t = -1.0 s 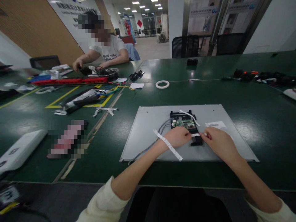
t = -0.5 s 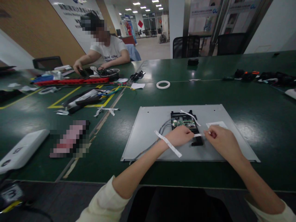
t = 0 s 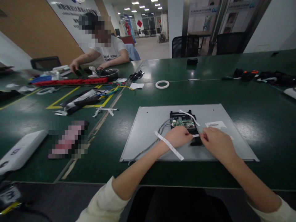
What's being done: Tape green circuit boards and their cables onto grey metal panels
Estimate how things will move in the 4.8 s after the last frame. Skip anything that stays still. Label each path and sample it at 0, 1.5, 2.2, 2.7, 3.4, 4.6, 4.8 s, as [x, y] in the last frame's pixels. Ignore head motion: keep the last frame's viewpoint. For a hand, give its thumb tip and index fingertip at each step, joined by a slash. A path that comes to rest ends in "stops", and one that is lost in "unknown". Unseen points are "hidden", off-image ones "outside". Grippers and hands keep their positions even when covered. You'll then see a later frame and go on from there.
long white tape strip: [169, 144] [169, 144] [169, 144] [166, 146] [221, 131] [161, 122] [159, 123]
left hand: [191, 136]/[187, 143] [186, 137]/[181, 138] [183, 136]/[181, 137] [184, 136]/[181, 137] [186, 137]/[181, 136] [153, 129]/[152, 131] [154, 129]/[152, 131]
right hand: [203, 135]/[207, 139] [205, 135]/[212, 137] [206, 133]/[207, 135] [188, 162]/[178, 162] [219, 132]/[220, 133] [171, 126]/[169, 126] [168, 131]/[167, 131]

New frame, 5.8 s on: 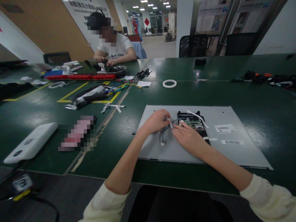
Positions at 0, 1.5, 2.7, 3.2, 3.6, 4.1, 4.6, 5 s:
left hand: [169, 121]/[170, 119] [165, 116]/[167, 115] stops
right hand: [177, 136]/[173, 135] [177, 138]/[176, 141] [179, 141]/[179, 146] [186, 131]/[179, 127] [213, 118]/[205, 116] [209, 120]/[200, 119] stops

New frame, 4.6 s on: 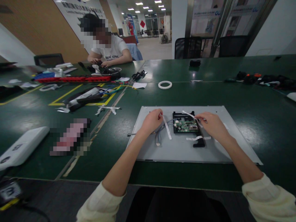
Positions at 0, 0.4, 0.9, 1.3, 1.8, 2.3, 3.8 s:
right hand: [202, 120]/[195, 119] [201, 120]/[194, 117] [195, 124]/[193, 111] [195, 123]/[191, 116] [194, 122]/[191, 116] [194, 121]/[191, 115] [190, 133]/[186, 120]

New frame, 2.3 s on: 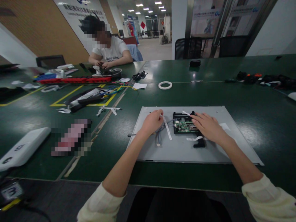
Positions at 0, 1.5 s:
right hand: [194, 121]/[191, 115] [190, 134]/[187, 121]

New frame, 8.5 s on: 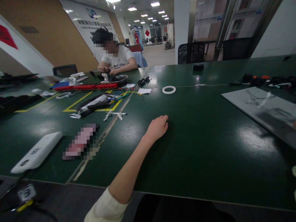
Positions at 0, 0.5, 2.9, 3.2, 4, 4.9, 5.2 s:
grey metal panel: [276, 113] [276, 113] [276, 113] [276, 113] [276, 113] [264, 113] [251, 117]
green circuit board in black frame with cables: hidden [283, 93] [188, 122] [188, 123] [185, 120] [183, 115] [181, 114]
long white tape strip: [265, 101] [265, 101] hidden [189, 114] [158, 135] stops
white tape strip: hidden hidden [198, 136] [198, 136] [194, 130] [195, 126] [194, 125]
white tape strip: hidden hidden [198, 114] [197, 114] [194, 112] [193, 106] [191, 105]
left hand: [168, 123]/[168, 121] [170, 122]/[170, 121] [181, 123]/[180, 122] [181, 124]/[181, 123] [177, 121]/[178, 121] [175, 116]/[174, 117] [173, 115]/[173, 116]

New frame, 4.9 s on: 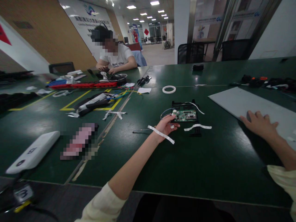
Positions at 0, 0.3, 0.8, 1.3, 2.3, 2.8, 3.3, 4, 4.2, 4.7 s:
grey metal panel: [264, 113] [251, 117] [223, 127] [204, 134] [201, 133] stops
green circuit board in black frame with cables: [185, 115] [184, 114] [184, 112] [185, 113] [198, 123] [198, 127] [199, 127] stops
white tape strip: [197, 126] [196, 124] [196, 124] [197, 125] [211, 134] [212, 137] stops
white tape strip: [195, 105] [193, 104] [194, 103] [195, 103] [207, 114] [208, 118] [208, 120] [210, 120] stops
left hand: [177, 116]/[176, 117] [175, 115]/[175, 115] [176, 114]/[174, 115] [176, 114]/[173, 116] [189, 129]/[188, 132] [173, 114]/[174, 117] [184, 122]/[185, 119] [187, 137]/[195, 129] stops
right hand: [241, 117]/[248, 114] [227, 121]/[230, 113] [207, 138]/[204, 124] [197, 158]/[189, 140] [212, 128]/[209, 122] [211, 132]/[209, 126] [214, 123]/[211, 128] [216, 120]/[214, 119] [215, 119]/[213, 119] [217, 120]/[217, 117]

